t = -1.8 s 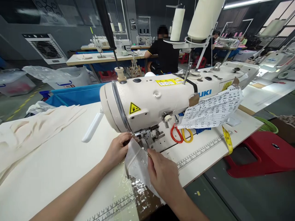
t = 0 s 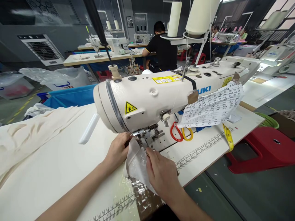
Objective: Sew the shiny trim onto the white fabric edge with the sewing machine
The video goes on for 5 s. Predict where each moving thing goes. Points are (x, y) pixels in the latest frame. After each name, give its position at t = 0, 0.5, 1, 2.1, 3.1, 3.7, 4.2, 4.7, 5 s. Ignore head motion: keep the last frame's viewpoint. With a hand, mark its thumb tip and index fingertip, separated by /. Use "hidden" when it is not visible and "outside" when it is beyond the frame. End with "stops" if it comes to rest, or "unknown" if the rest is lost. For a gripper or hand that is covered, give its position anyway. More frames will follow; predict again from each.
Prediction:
white fabric piece: (137, 163) (136, 165) (148, 186) (149, 182) (144, 168) (141, 162) (128, 139) (128, 137) (126, 136)
wooden-handled awl: hidden hidden (167, 192) (157, 175) (149, 165) (149, 171) (170, 169) stops
left hand: (135, 139)/(134, 142) (134, 142)/(138, 144) (136, 153)/(142, 143) (138, 161)/(143, 145) (137, 156)/(141, 144) (142, 162)/(145, 148) (143, 162)/(144, 148) (142, 165)/(145, 149) (143, 165)/(145, 149)
right hand: (149, 157)/(145, 149) (150, 156)/(146, 148) (169, 196)/(162, 187) (165, 180)/(154, 171) (155, 169)/(147, 163) (156, 174)/(147, 168) (168, 171)/(161, 166) stops

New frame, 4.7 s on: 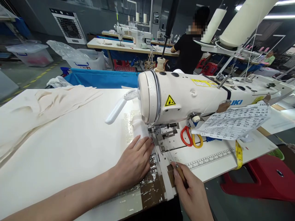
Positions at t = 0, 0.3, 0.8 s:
white fabric piece: (141, 129) (140, 127) (138, 123)
wooden-handled awl: (178, 169) (178, 170) (166, 173)
left hand: (150, 158)/(154, 144) (151, 159)/(155, 144) (148, 149)/(152, 139)
right hand: (175, 170)/(169, 165) (174, 171)/(170, 164) (163, 170)/(156, 166)

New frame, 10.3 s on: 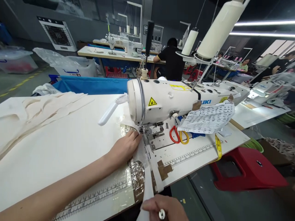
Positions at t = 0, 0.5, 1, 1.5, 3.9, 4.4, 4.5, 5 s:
white fabric piece: (146, 172) (138, 153) (143, 167) (144, 164) (155, 177) (150, 186) (149, 186) (145, 180)
wooden-handled awl: hidden (137, 178) (147, 145) (146, 143) hidden hidden hidden (159, 171)
left hand: (136, 140)/(141, 137) (137, 136)/(140, 137) (139, 136)/(141, 137) (139, 135)/(140, 137) (131, 145)/(143, 138) (136, 141)/(142, 136) stops

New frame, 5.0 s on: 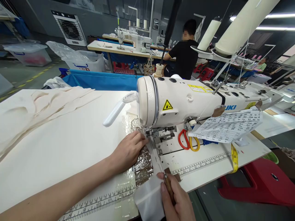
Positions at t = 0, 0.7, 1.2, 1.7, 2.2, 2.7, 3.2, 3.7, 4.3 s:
white fabric piece: (151, 190) (147, 181) (143, 177) (139, 184) (143, 158) stops
wooden-handled awl: (166, 180) (161, 166) (154, 164) (143, 175) (155, 152) (154, 150) hidden hidden hidden
left hand: (142, 143)/(149, 141) (142, 145)/(149, 144) (142, 144)/(149, 140) (145, 136)/(146, 139) (143, 134)/(146, 139) (145, 135)/(146, 139) (146, 136)/(143, 139) stops
right hand: (162, 182)/(157, 175) (159, 170)/(152, 165) (156, 170)/(149, 160) (147, 180)/(141, 167) (158, 158)/(154, 149) (157, 157)/(153, 148) (158, 158)/(153, 148) (156, 158)/(153, 148) (155, 159)/(153, 148)

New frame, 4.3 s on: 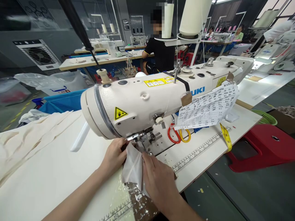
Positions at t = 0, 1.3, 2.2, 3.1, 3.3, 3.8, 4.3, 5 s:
white fabric piece: (133, 166) (144, 191) (145, 188) (140, 174) (137, 172) (141, 171) (126, 145) (122, 141)
wooden-handled awl: hidden (157, 190) (152, 178) (143, 170) (142, 169) (152, 179) (168, 175) (170, 175)
left hand: (132, 143)/(131, 146) (131, 161)/(141, 149) (135, 166)/(141, 150) (134, 161)/(139, 148) (130, 158)/(136, 145) (140, 166)/(141, 152) (139, 167)/(141, 152) (141, 170)/(142, 153)
right hand: (147, 164)/(142, 154) (164, 198)/(154, 181) (161, 183)/(151, 175) (150, 175)/(142, 169) (148, 174)/(140, 167) (156, 184)/(148, 175) (164, 178)/(161, 173) (164, 178)/(162, 171)

